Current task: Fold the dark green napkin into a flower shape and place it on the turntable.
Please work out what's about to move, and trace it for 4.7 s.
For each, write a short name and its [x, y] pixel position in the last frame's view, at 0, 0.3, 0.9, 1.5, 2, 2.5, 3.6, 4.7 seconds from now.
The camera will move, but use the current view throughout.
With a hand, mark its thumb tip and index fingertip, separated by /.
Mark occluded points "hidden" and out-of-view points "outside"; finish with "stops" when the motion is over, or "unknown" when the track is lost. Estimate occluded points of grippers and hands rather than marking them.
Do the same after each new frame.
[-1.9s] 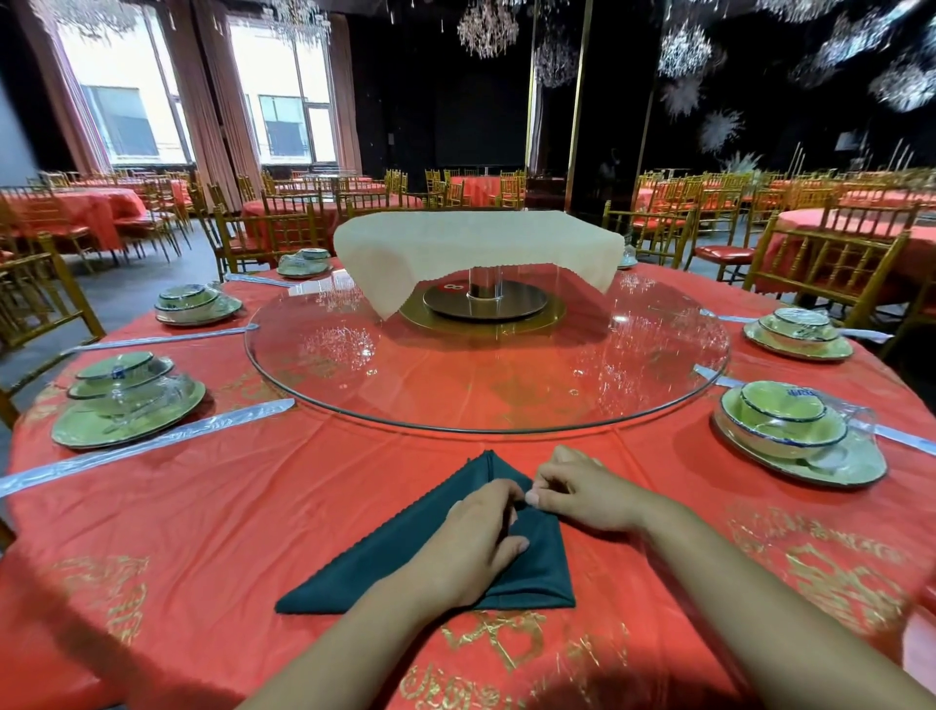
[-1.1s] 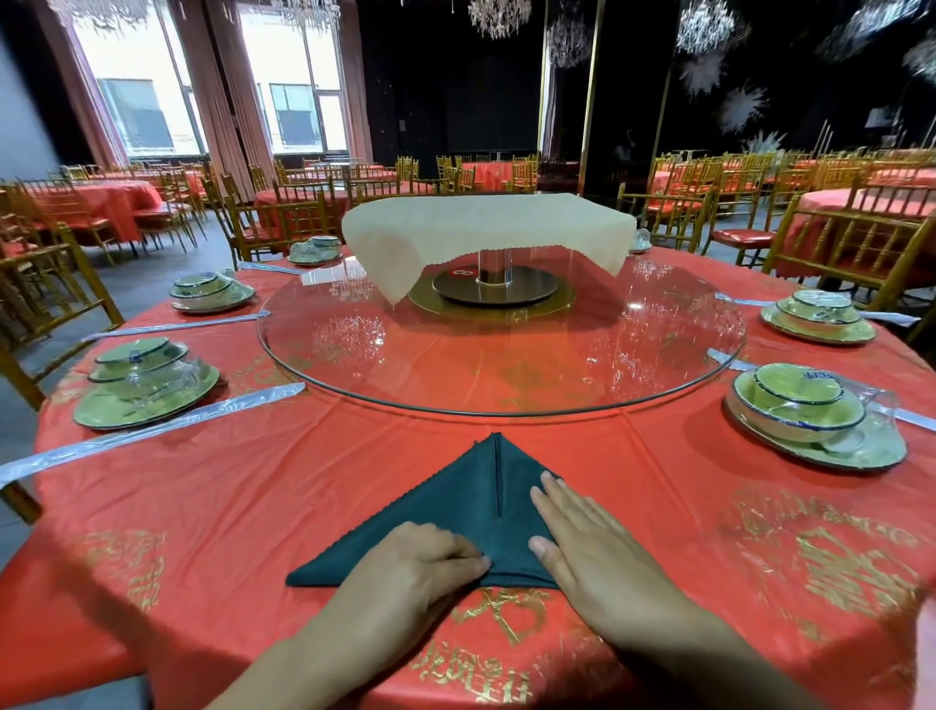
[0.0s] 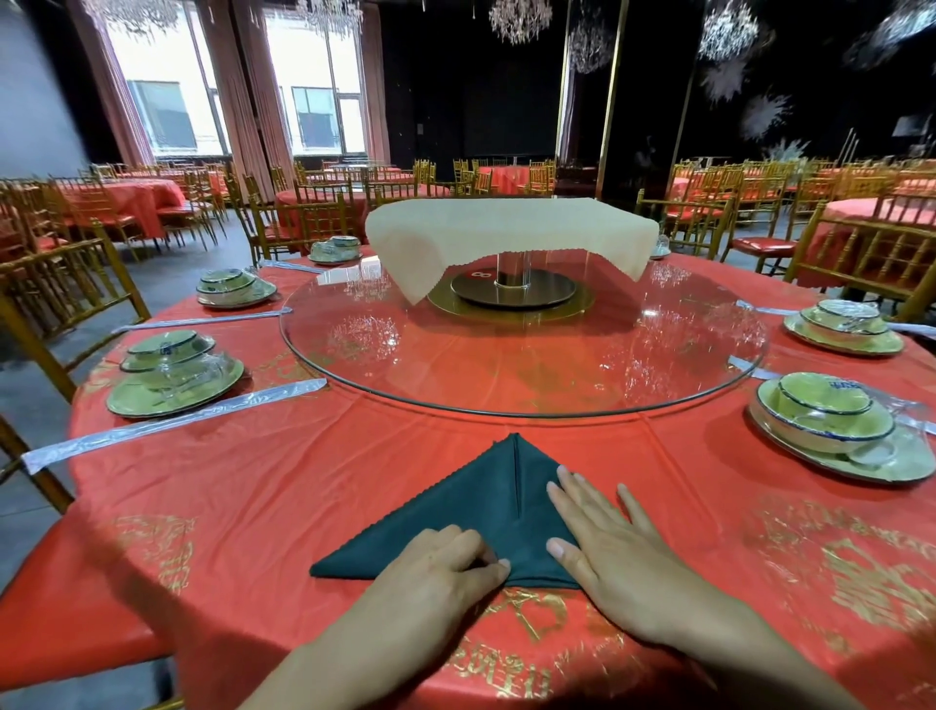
left hand: [503, 570]/[513, 570] [477, 598]/[509, 560] [462, 578]/[473, 551] [479, 582]/[486, 581] [497, 593]/[512, 568] [495, 582]/[509, 564] [423, 552]/[369, 529] [414, 533]/[424, 511]
right hand: [564, 546]/[551, 461] [486, 596]/[520, 575] [496, 637]/[485, 514] [544, 556]/[523, 468] [537, 558]/[531, 469] [526, 547]/[543, 455] [474, 683]/[441, 567] [476, 680]/[441, 569]

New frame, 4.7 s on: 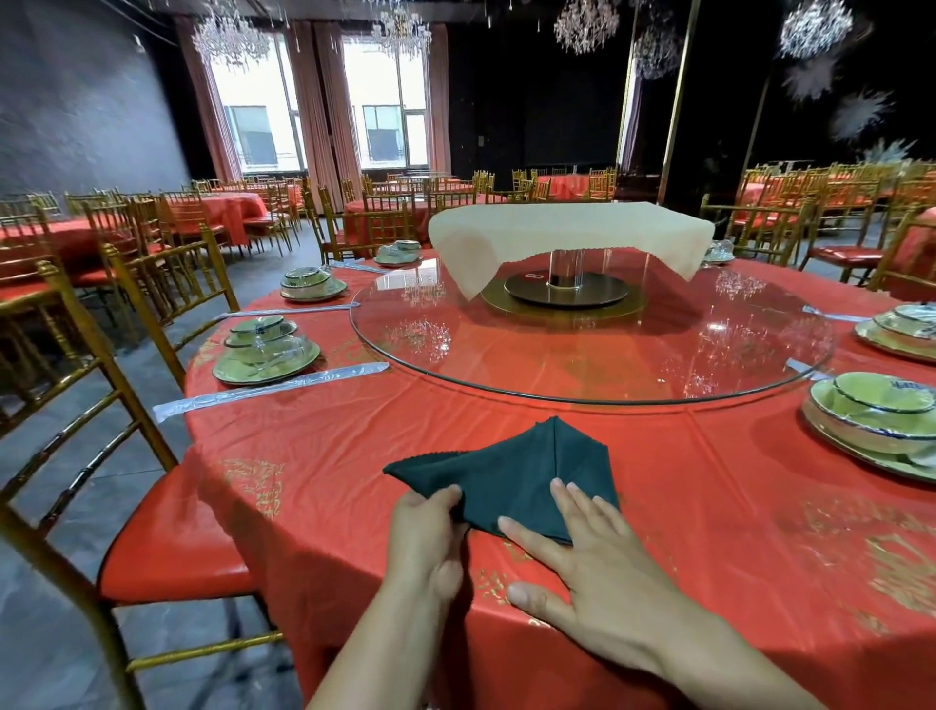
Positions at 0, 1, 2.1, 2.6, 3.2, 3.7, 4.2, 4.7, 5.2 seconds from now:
dark green cloth napkin: [524, 474] [537, 471] [554, 479] [556, 484] [558, 483] [567, 479] [563, 480] [563, 479] [558, 472]
left hand: [461, 489]/[471, 469] [485, 485]/[474, 467] [520, 527]/[518, 503] [523, 529]/[524, 516] [521, 532]/[518, 519] [543, 528]/[555, 514] [541, 530]/[567, 511] [542, 527]/[570, 501] [548, 530]/[570, 502]
right hand: [510, 599]/[483, 516] [525, 593]/[488, 507] [540, 558]/[536, 496] [583, 497]/[584, 489] [593, 508]/[601, 508] [599, 519]/[613, 519] [612, 537]/[608, 515] [617, 506]/[622, 518] [572, 534]/[579, 516]

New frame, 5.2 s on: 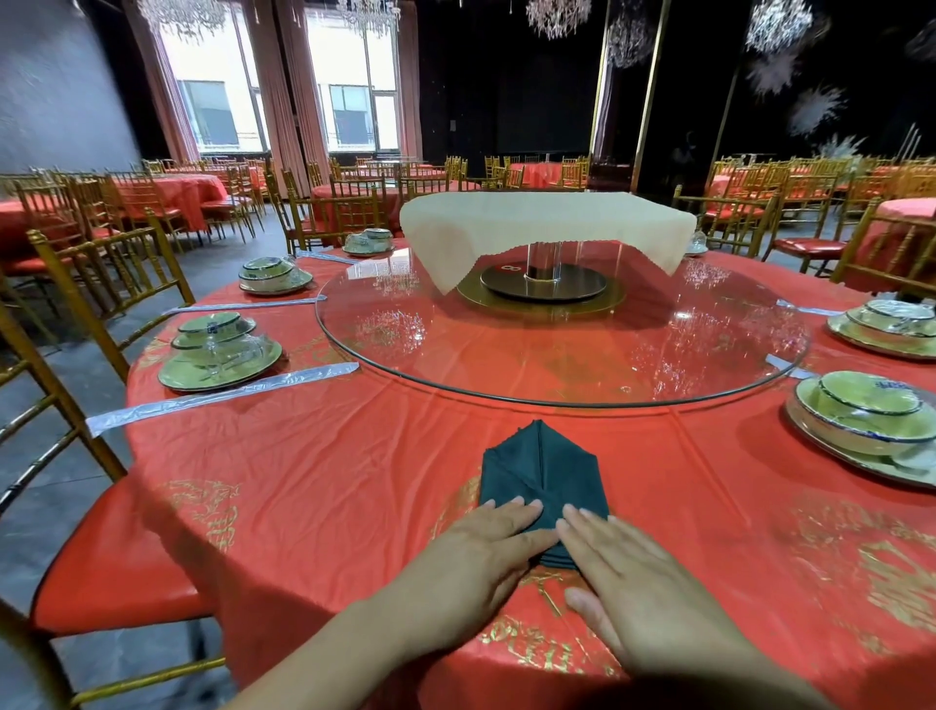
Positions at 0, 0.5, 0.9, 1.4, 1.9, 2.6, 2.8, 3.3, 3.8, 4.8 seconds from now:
dark green cloth napkin: [544, 486] [544, 491] [542, 494] [541, 496] [547, 496] stops
left hand: [536, 551]/[558, 518] [529, 542]/[502, 456] [520, 462]/[514, 457] [527, 458]/[507, 437] [535, 524]/[522, 521] [535, 525]/[568, 473] [535, 520]/[547, 482] [496, 508]/[513, 491] [538, 484]/[539, 479] [533, 501]/[568, 491]
right hand: [562, 557]/[566, 530] [553, 570]/[568, 530] [548, 574]/[556, 517] [549, 562]/[557, 560] [590, 503]/[571, 496] [573, 506]/[558, 493] [575, 505]/[570, 494] [564, 512]/[553, 493] [571, 519]/[564, 518] [572, 496]/[575, 486]

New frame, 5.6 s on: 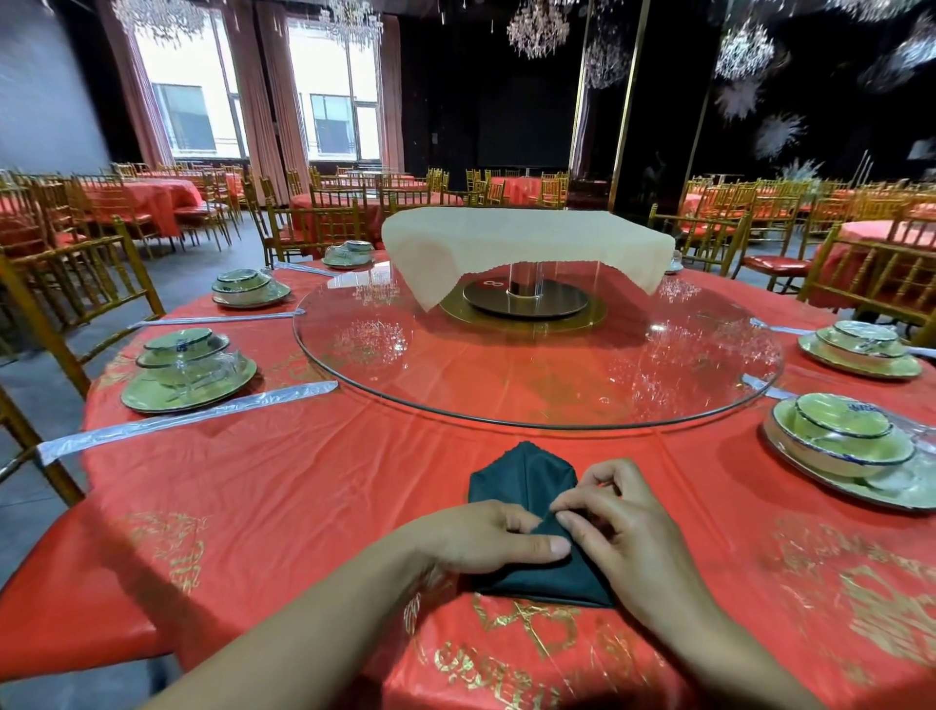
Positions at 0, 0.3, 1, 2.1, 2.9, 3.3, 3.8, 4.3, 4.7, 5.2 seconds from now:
dark green cloth napkin: [538, 521] [539, 518] [553, 522] [529, 524] [529, 517] [547, 512] [542, 511] [544, 508] [520, 492] [518, 504]
left hand: [577, 539]/[534, 559] [585, 542]/[529, 562] [567, 544]/[562, 526] [492, 545]/[478, 537] [564, 578]/[537, 602] [545, 522]/[541, 542] [547, 531]/[551, 555] [542, 531]/[544, 571] [541, 535]/[551, 546] [528, 524]/[507, 465]
right hand: [557, 516]/[552, 506] [561, 508]/[549, 500] [583, 565]/[574, 519] [577, 552]/[573, 569] [571, 545]/[574, 585] [585, 499]/[550, 480] [573, 491]/[569, 491] [576, 487]/[575, 478] [564, 516]/[540, 458] [553, 558]/[521, 469]

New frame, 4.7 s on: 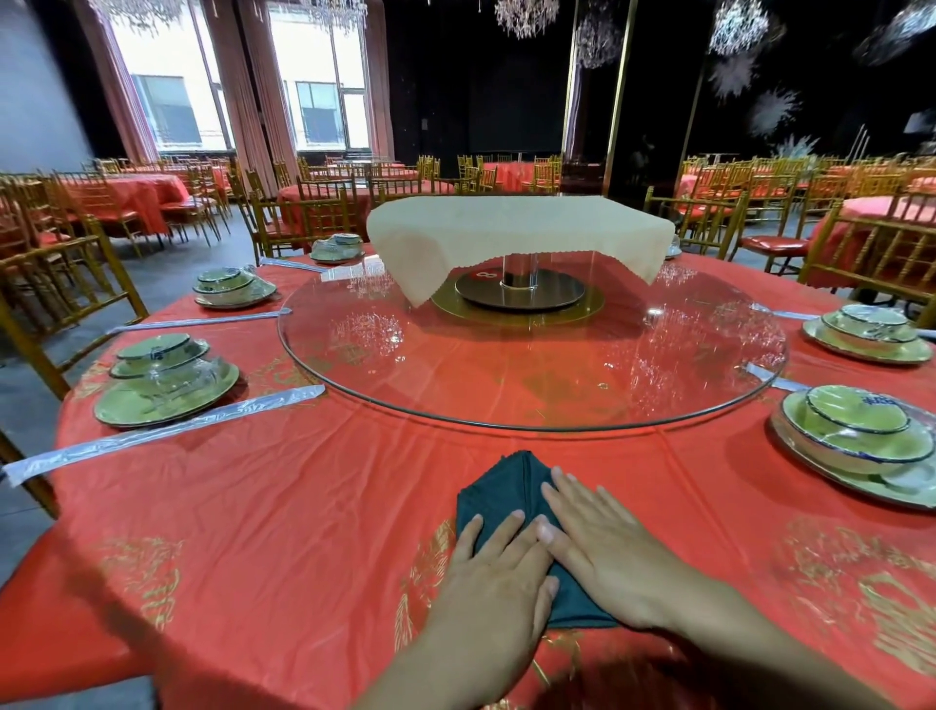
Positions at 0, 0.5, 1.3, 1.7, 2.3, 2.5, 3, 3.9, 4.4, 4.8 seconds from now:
dark green cloth napkin: [519, 505] [516, 520] [521, 551] [520, 538] [537, 531] [536, 524] [586, 455] [547, 466] [546, 461] [546, 475]
left hand: [542, 552]/[553, 560] [527, 547]/[504, 475] [566, 494]/[538, 451] [489, 543]/[457, 526] [520, 561]/[518, 570] [539, 542]/[545, 580] [553, 520]/[544, 550] [529, 513]/[516, 471] [567, 473]/[492, 425] [541, 462]/[494, 424]
right hand: [567, 537]/[539, 465] [555, 588]/[520, 478] [521, 546]/[543, 563] [538, 583]/[538, 531] [521, 599]/[542, 581] [526, 638]/[552, 557] [613, 479]/[604, 491] [538, 522]/[583, 483] [549, 498]/[627, 411] [553, 477]/[608, 428]

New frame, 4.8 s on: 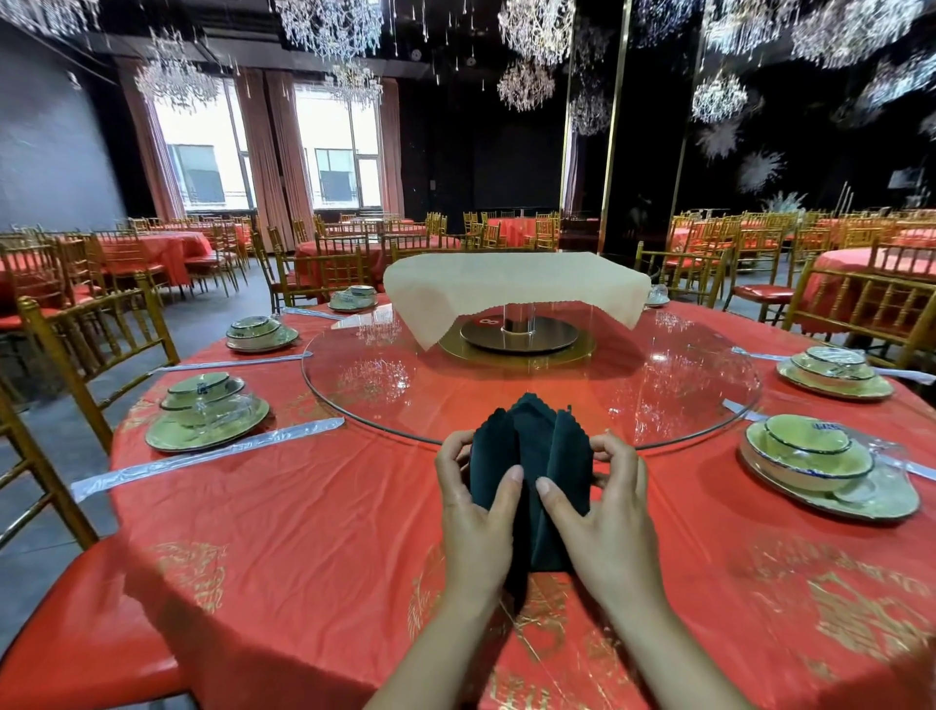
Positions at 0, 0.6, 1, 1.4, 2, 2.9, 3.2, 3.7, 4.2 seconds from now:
left hand: [526, 465]/[488, 432] [477, 460]/[468, 445] [456, 472]/[452, 454] [443, 481]/[450, 467] [516, 501]/[482, 479] [491, 494]/[505, 489] [488, 489]/[502, 488] [501, 485]/[517, 492] [489, 479]/[507, 479]
right hand: [538, 481]/[582, 441] [585, 467]/[602, 464] [603, 470]/[604, 468] [613, 473]/[613, 470] [637, 469]/[612, 464] [559, 507]/[538, 527] [548, 498]/[537, 520] [549, 508]/[535, 519] [550, 503]/[531, 500]

